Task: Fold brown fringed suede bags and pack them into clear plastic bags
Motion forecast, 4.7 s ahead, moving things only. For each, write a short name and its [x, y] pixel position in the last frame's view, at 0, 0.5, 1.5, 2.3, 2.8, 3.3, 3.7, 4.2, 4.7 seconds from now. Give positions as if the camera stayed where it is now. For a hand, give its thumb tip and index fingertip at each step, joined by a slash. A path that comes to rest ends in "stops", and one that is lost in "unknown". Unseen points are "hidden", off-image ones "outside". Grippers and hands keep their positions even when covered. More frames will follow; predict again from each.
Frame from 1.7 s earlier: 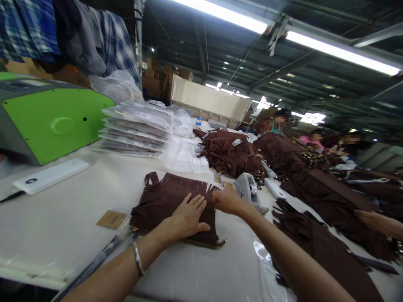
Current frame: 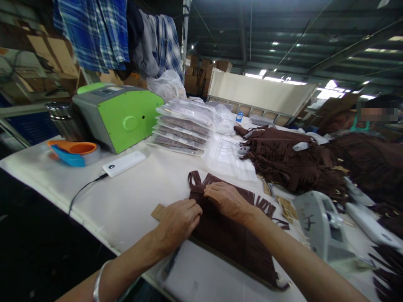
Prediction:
brown fringed suede bag: [232, 231] [233, 227] [229, 221] [223, 222] [220, 224] [222, 225] [228, 229] [231, 229] [232, 231]
left hand: [197, 215]/[199, 218] [192, 217]/[201, 209] [203, 217]/[203, 193] [192, 177]/[191, 177] [193, 177]/[196, 172] [197, 180]/[198, 178] [211, 179]/[214, 178] [209, 212]/[202, 188] [212, 199]/[209, 180]
right hand: [207, 199]/[203, 200] [219, 213]/[213, 216] [206, 211]/[204, 193] [210, 179]/[204, 171] [200, 176]/[198, 175] [207, 170]/[206, 164] [219, 176]/[215, 175] [260, 202]/[254, 200] [221, 187]/[213, 184]

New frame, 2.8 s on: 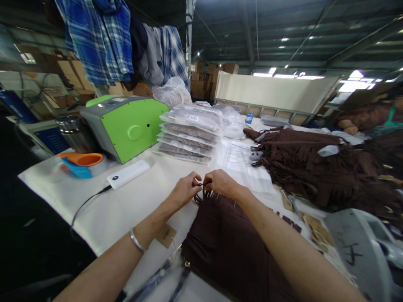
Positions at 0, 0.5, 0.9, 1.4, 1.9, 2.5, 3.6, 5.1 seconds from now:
brown fringed suede bag: [232, 247] [234, 249] [242, 257] [245, 256] [246, 259] [243, 254] [243, 254] [237, 251]
left hand: [199, 189]/[201, 183] [202, 194]/[204, 192] [218, 194]/[222, 191] [218, 234]/[209, 201] [220, 220]/[217, 194] [211, 220]/[215, 204] [197, 201]/[197, 199] outside/[286, 246]
right hand: [207, 188]/[204, 187] [214, 181]/[213, 173] [227, 189]/[223, 187] [281, 226]/[273, 222] [230, 203]/[221, 198] [227, 208]/[221, 212] [329, 281]/[319, 264] [322, 252]/[317, 249]

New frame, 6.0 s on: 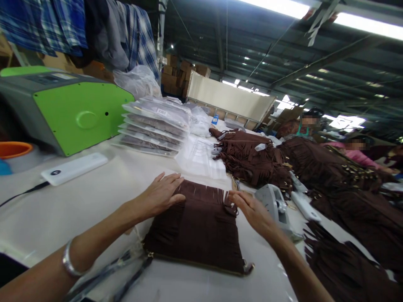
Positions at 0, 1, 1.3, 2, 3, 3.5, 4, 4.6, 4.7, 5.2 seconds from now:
left hand: [182, 196]/[184, 181] [223, 206]/[222, 208] [225, 207]/[223, 208] [219, 213]/[217, 214] [217, 216]/[218, 217] [172, 174]/[166, 180] [177, 172]/[175, 174] [193, 188]/[189, 180] [194, 189]/[191, 183] [195, 198]/[195, 197]
right hand: [233, 197]/[226, 197] [247, 209]/[242, 207] [234, 196]/[239, 203] [229, 196]/[234, 196] [242, 190]/[239, 194] [231, 190]/[237, 190] [233, 190]/[234, 193] [210, 190]/[216, 188] [210, 191]/[213, 190] [209, 200]/[212, 202]

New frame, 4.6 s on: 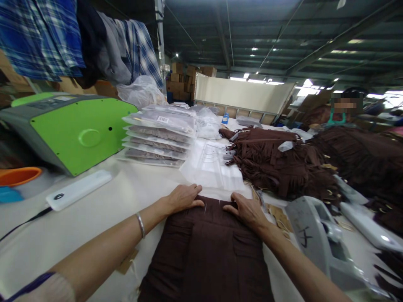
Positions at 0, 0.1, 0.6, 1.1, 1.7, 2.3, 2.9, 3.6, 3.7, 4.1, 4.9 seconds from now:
brown fringed suede bag: [208, 253] [208, 253] [210, 274] [205, 282] [199, 278] [207, 277] [203, 286] [216, 277] [215, 276] [209, 287] [216, 281]
left hand: [204, 204]/[199, 194] [206, 206]/[201, 197] [205, 221]/[205, 219] [169, 247]/[172, 235] [162, 259]/[161, 265] [166, 245]/[167, 246] [186, 231]/[193, 212] [183, 298]/[199, 245] [180, 298]/[198, 246] [188, 248]/[200, 225] outside/[234, 277]
right hand: [225, 206]/[233, 203] [225, 207]/[230, 205] [224, 225]/[227, 226] [223, 276]/[218, 269] [203, 263]/[208, 273] [181, 238]/[180, 244] [216, 234]/[210, 233] [216, 206]/[215, 201] [216, 205]/[215, 204] [218, 236]/[216, 240] [241, 256]/[234, 256]

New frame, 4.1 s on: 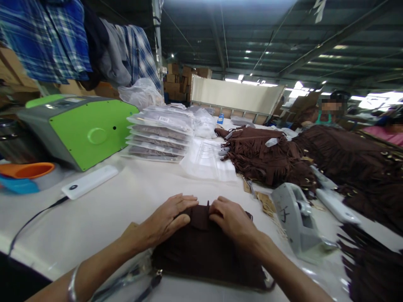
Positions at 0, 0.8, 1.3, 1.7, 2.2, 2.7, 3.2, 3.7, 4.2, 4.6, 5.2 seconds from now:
brown fringed suede bag: [207, 247] [213, 245] [213, 243] [213, 245] [213, 239] [215, 244] [207, 247] [210, 247] [215, 242] [205, 251] [204, 254]
left hand: [190, 218]/[199, 204] [215, 286]/[226, 239] [236, 258]/[239, 222] [248, 241]/[246, 209] outside/[265, 265] [225, 271]/[229, 242] [198, 224]/[206, 210] [176, 221]/[174, 201] [180, 298]/[186, 247] [165, 223]/[166, 226] [149, 230]/[156, 226]
right hand: [214, 213]/[212, 216] [232, 228]/[227, 229] [258, 235]/[248, 228] [260, 209]/[252, 200] [251, 221]/[247, 203] [242, 234]/[237, 229] [246, 247]/[240, 245] [240, 233]/[238, 211] [234, 240]/[231, 215] [181, 244]/[183, 212] [175, 252]/[177, 219]

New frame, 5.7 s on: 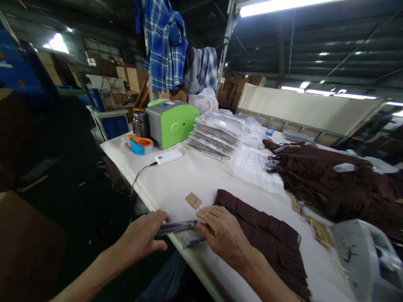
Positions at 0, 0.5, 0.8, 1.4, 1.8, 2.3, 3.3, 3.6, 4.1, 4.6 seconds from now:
brown fringed suede bag: [258, 239] [258, 239] [258, 239] [258, 239] [258, 239] [262, 239] [261, 238] [268, 240] [268, 240] [263, 238]
brown cardboard hang tag: [193, 200] [193, 200] [193, 200] [193, 200] [193, 200] [193, 197] [222, 188] [226, 193] [228, 202] [227, 202]
plastic-wrapped bag strap: [173, 227] [169, 235] [215, 300] [252, 284] [234, 252] [237, 255] [235, 250] [235, 246] [242, 259] [242, 259]
left hand: [163, 241]/[168, 223] [160, 238]/[169, 224] outside/[226, 286] [218, 252]/[223, 254] [209, 222]/[213, 224] [191, 204]/[194, 200] [229, 185]/[219, 193] [227, 195]/[221, 200] [228, 208]/[230, 209] [229, 238]/[230, 207]
right hand: [201, 224]/[196, 216] [183, 286]/[190, 260] [231, 266]/[230, 273] [249, 281]/[249, 277] [247, 262]/[243, 266] [252, 267]/[242, 266] [248, 263]/[245, 264] [246, 248]/[243, 245] [233, 198]/[230, 203] [233, 196]/[230, 197]

